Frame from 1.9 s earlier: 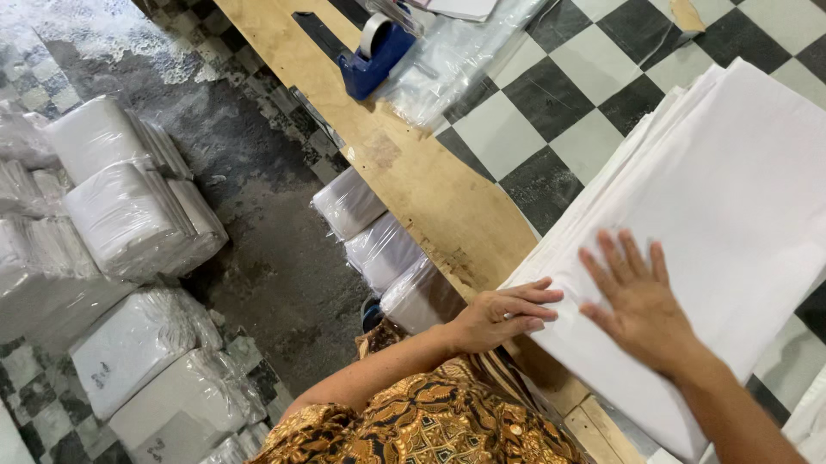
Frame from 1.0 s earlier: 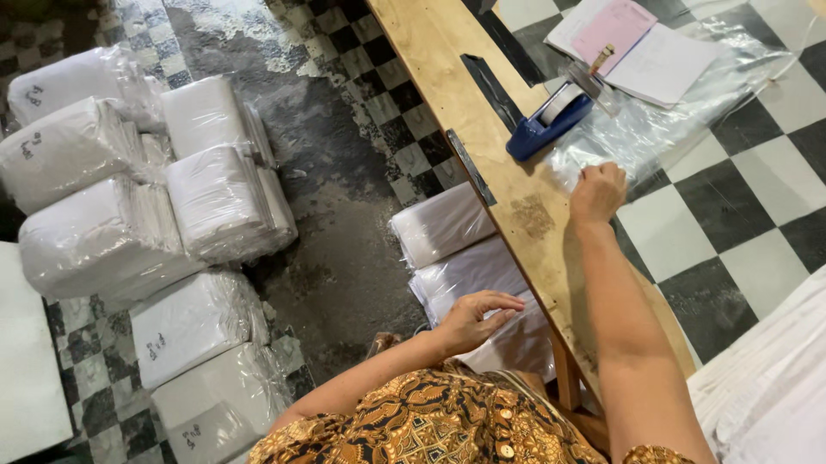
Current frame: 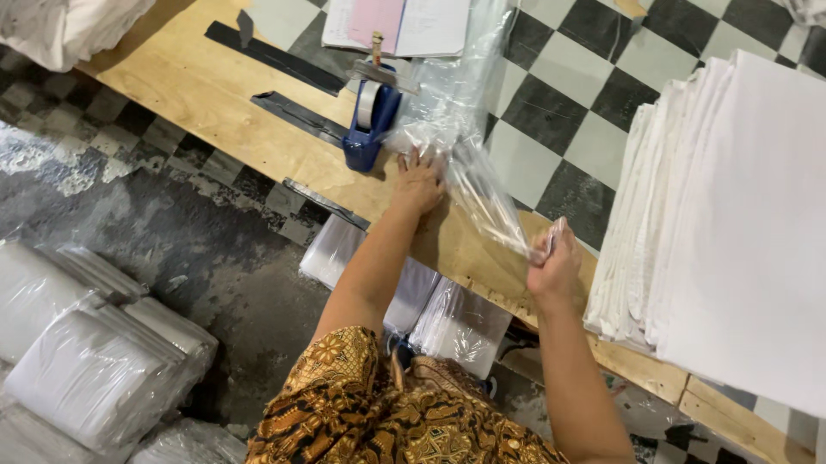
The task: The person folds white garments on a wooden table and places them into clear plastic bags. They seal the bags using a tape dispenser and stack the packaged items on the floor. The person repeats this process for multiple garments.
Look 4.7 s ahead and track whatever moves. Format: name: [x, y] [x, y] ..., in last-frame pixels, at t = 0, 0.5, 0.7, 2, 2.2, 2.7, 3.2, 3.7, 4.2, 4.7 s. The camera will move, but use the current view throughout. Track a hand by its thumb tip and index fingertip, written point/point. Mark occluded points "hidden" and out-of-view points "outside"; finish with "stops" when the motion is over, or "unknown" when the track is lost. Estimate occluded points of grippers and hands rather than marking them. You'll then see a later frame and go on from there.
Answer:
clear plastic bag: [465, 161] [497, 295] [555, 378] outside outside outside outside outside outside outside
left hand: [444, 186]/[442, 157] [436, 150]/[436, 125] [433, 148]/[433, 126] outside/[636, 455] outside outside [521, 417]/[515, 443] [536, 446]/[537, 429] outside [432, 399]/[437, 365]
right hand: [564, 225]/[557, 237] [622, 415]/[610, 423] [710, 453]/[692, 450] outside outside outside outside outside outside/[669, 442] [628, 456]/[633, 456]

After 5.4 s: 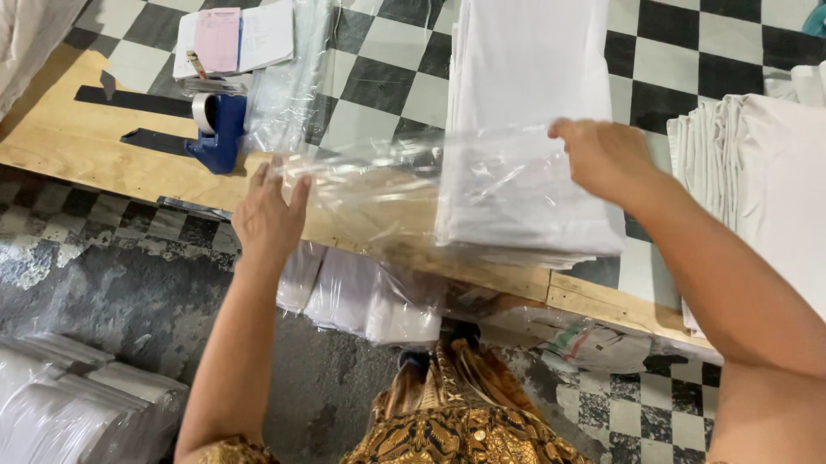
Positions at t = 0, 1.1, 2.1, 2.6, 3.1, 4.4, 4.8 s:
stack of folded white garments: [532, 116] [532, 116] [501, 144] [502, 165] [502, 177] [493, 174] [493, 174]
clear plastic bag: [419, 187] outside [485, 1] outside [448, 12] outside outside
left hand: [306, 180]/[275, 160] [467, 18]/[456, 20] [416, 76]/[402, 58] [424, 137]/[419, 142] [426, 180]/[421, 188] [411, 29]/[408, 50] [420, 5]/[414, 20]
right hand: [582, 148]/[553, 132] [541, 8]/[542, 19] [553, 68]/[551, 74] [581, 108]/[561, 110] [560, 129]/[548, 133] [572, 20]/[574, 13] [432, 59]/[439, 16]

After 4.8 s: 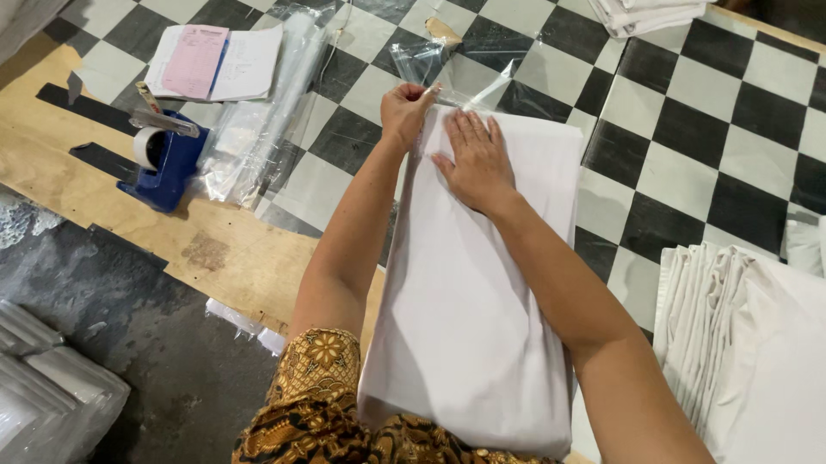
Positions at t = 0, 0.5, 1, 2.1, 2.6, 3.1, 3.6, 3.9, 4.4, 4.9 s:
stack of folded white garments: [480, 277] [480, 277] [480, 277] [483, 269] [483, 275] [471, 306] [471, 306] [471, 306] [479, 278] [493, 276]
clear plastic bag: [471, 77] [471, 89] [495, 149] [499, 177] [496, 193] [495, 188] [478, 235] [478, 232] [487, 211] [499, 203]
left hand: [437, 86]/[429, 97] [478, 143]/[445, 144] [420, 174]/[411, 136] [420, 223]/[429, 220] [397, 299]/[406, 295] [462, 235]/[485, 193] [377, 332]/[383, 296] [360, 315]/[362, 283] [409, 280]/[393, 255] [425, 344]/[435, 321]
right hand: [434, 155]/[450, 112] [519, 109]/[537, 93] [576, 242]/[582, 200] [540, 266]/[545, 253] [530, 361]/[538, 333] [527, 251]/[537, 218] [550, 345]/[560, 304] [565, 324]/[570, 302] [526, 326]/[538, 308] [530, 364]/[536, 347]

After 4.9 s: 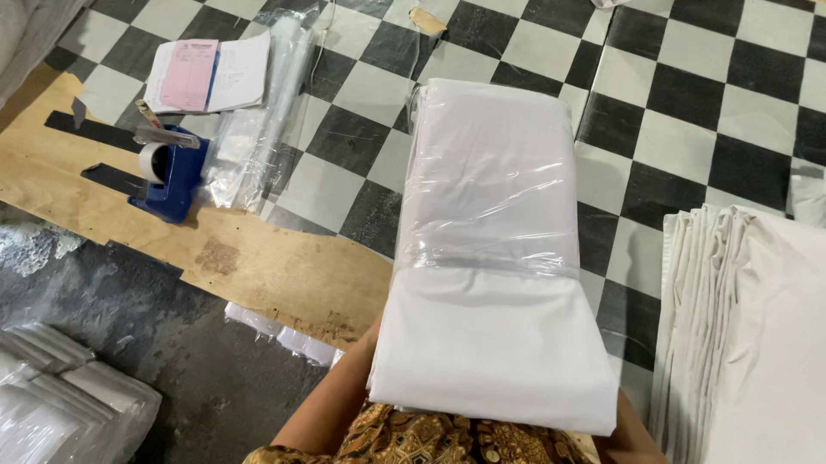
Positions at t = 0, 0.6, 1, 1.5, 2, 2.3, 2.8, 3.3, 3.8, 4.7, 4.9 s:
stack of folded white garments: [490, 247] [476, 251] [476, 251] [479, 248] [488, 253] [481, 281] [491, 255] [493, 245] [474, 239] [460, 238] [460, 238]
clear plastic bag: [489, 178] [476, 198] [473, 228] [480, 215] [488, 202] [482, 222] [492, 199] [489, 183] [479, 175] [466, 193] [460, 192]
left hand: [432, 321]/[440, 299] [393, 281]/[405, 280] [386, 357]/[395, 366] [400, 313]/[395, 280] [444, 330]/[450, 308] [440, 354]/[449, 334] [436, 365]/[446, 351] [431, 344]/[442, 332] [418, 357]/[428, 349] [384, 307]/[371, 279] [377, 273]/[364, 258]
right hand: [536, 331]/[541, 315] [517, 322]/[534, 280] [546, 343]/[545, 331] [562, 327]/[562, 312] [556, 370]/[551, 361] [551, 386]/[545, 379] [574, 376]/[556, 370] [532, 369]/[513, 365] [501, 371]/[493, 372] [509, 323]/[524, 285] [509, 273]/[514, 256]

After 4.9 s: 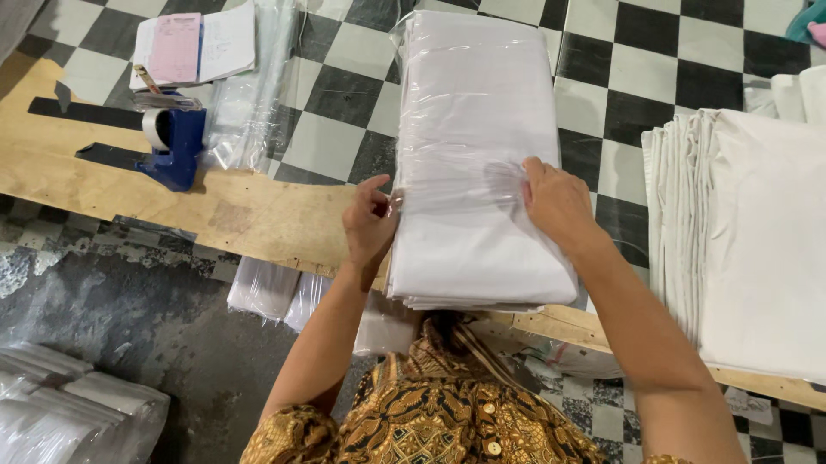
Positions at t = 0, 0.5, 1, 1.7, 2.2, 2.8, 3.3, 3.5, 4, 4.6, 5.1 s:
stack of folded white garments: [478, 157] [478, 157] [478, 170] [480, 169] [486, 176] [486, 168] [479, 152] [473, 153] [466, 156] [470, 160] [468, 171]
clear plastic bag: [475, 113] [474, 156] [478, 170] [480, 169] [486, 175] [486, 168] [479, 148] [473, 149] [466, 153] [469, 160] [468, 171]
left hand: [403, 202]/[389, 190] [394, 310]/[400, 300] [405, 296]/[403, 274] [421, 305]/[423, 308] [420, 309]/[437, 307] [432, 311]/[440, 310] [420, 295]/[419, 282] [428, 294]/[430, 277] [369, 309]/[382, 317] [399, 152]/[404, 142] [392, 180]/[424, 182]
right hand: [525, 182]/[528, 166] [551, 302]/[553, 295] [533, 285]/[544, 262] [525, 266]/[535, 251] [561, 302]/[564, 297] [545, 300]/[508, 301] [550, 286]/[503, 284] [544, 285]/[497, 280] [521, 300]/[494, 317] [544, 166]/[523, 175] [528, 192]/[512, 194]

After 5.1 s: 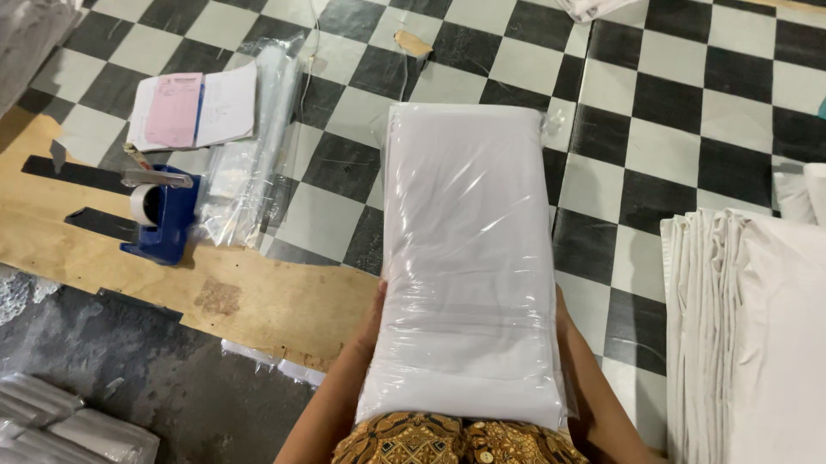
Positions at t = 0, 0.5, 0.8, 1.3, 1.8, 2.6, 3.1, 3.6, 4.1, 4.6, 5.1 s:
stack of folded white garments: [467, 264] [462, 278] [464, 272] [461, 222] [453, 275] [453, 275] [453, 275] [451, 268] [452, 275] [451, 259] [452, 268]
clear plastic bag: [467, 260] [463, 274] [464, 262] [462, 210] [448, 232] [460, 252] [470, 222] [456, 218] [447, 224] stops
left hand: [384, 279]/[420, 271] [375, 319]/[411, 309] [369, 394]/[381, 381] [394, 362]/[402, 356] [378, 334]/[366, 295] [387, 350]/[376, 329] [412, 362]/[393, 328] [400, 344]/[401, 344] [470, 337]/[485, 340] [466, 336]/[481, 340] [464, 330]/[484, 336]
right hand: [532, 277]/[516, 274] [555, 285]/[534, 294] [557, 335]/[535, 331] [542, 350]/[537, 353] [515, 324]/[526, 300] [546, 351]/[553, 349] [525, 346]/[547, 328] [537, 341]/[533, 333] [523, 346]/[518, 337] [498, 322]/[494, 311] [495, 344]/[494, 334]

